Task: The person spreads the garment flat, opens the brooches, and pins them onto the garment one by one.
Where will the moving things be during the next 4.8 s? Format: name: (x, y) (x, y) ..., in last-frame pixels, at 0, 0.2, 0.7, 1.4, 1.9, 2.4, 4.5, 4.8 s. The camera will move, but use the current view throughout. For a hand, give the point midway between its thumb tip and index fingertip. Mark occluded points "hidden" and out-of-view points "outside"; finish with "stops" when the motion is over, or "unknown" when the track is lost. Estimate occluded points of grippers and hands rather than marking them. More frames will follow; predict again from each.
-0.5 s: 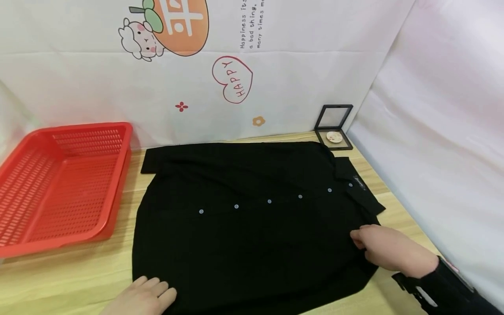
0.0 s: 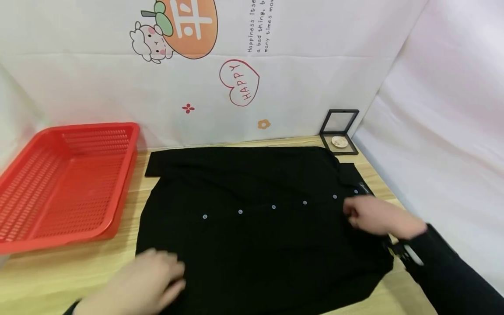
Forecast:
left hand: (188, 268) (193, 204) (180, 166) (172, 161) (200, 185) (201, 233) outside outside
right hand: (353, 217) (340, 176) (353, 174) (350, 175) (348, 176) (343, 196) (347, 275) (342, 253)

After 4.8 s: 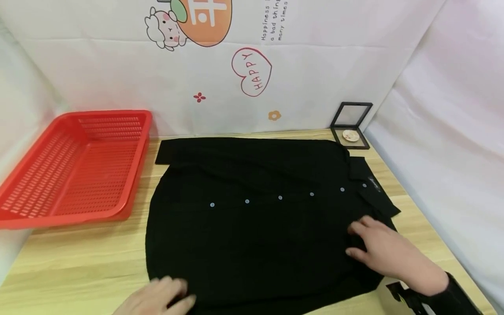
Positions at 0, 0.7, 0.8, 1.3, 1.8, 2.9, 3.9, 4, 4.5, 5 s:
round cream pin brooch: (350, 136) (350, 136) (350, 136) (350, 136) (350, 136) (348, 136) (344, 128) (340, 127) (296, 127) (248, 147)
left hand: (201, 313) (209, 226) (218, 202) (217, 179) (216, 180) (204, 175) (207, 173) (208, 172) (212, 168) (234, 160)
right hand: (351, 247) (360, 198) (357, 193) (355, 176) (352, 174) (356, 129) (354, 123) (351, 121) (306, 122) (264, 141)

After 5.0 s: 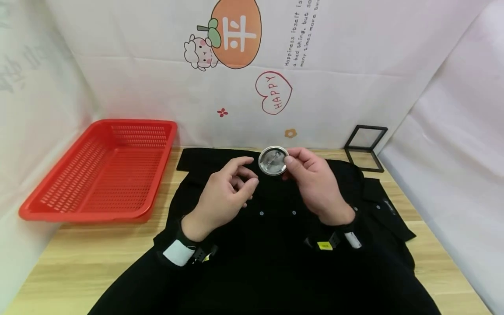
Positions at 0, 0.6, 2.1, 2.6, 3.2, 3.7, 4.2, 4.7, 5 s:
round cream pin brooch: (273, 161) (257, 179) (253, 192) (255, 196) (254, 202) (253, 192) (260, 178) (252, 184) (245, 195)
left hand: (261, 172) (254, 180) (253, 190) (255, 194) (255, 198) (249, 184) (264, 200) (249, 191) (244, 187)
right hand: (288, 156) (271, 182) (265, 190) (261, 199) (265, 199) (266, 205) (277, 187) (257, 200) (271, 193)

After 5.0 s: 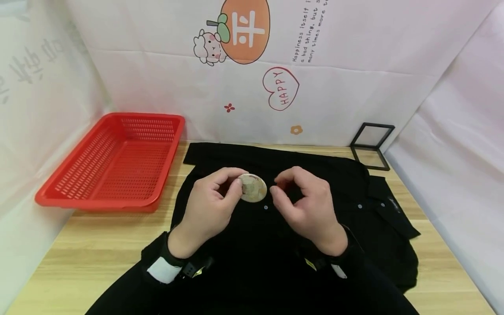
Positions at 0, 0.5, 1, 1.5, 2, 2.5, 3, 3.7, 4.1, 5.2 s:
round cream pin brooch: (252, 187) (258, 196) (303, 169) (346, 160) (344, 159) (341, 159) (336, 162) stops
left hand: (251, 179) (265, 184) (289, 181) (317, 183) (334, 177) (332, 176) (332, 175) (334, 171) stops
right hand: (278, 186) (271, 204) (319, 176) (357, 169) (354, 167) (351, 167) (346, 168) stops

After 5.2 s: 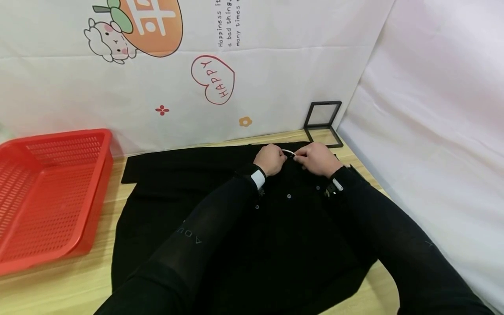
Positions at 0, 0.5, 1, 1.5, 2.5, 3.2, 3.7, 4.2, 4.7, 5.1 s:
round cream pin brooch: (289, 152) (289, 153) (290, 152) (289, 155) (288, 160) (289, 161) (287, 160) (288, 166) (285, 162) (283, 166)
left hand: (287, 161) (288, 161) (289, 157) (291, 159) (288, 164) (290, 167) (289, 165) (289, 165) (288, 163) (277, 171)
right hand: (299, 159) (300, 158) (301, 156) (299, 158) (295, 166) (296, 167) (297, 167) (296, 165) (292, 166) (290, 169)

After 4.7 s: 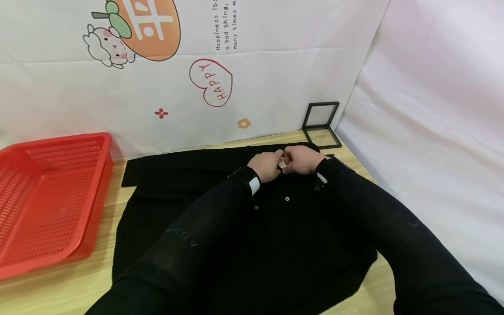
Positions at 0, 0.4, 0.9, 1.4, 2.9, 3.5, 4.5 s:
left hand: (287, 164) (275, 172) (243, 175) (256, 173) (210, 185) (181, 230) unknown
right hand: (290, 167) (288, 170) (304, 168) (322, 175) (321, 175) (321, 186) unknown

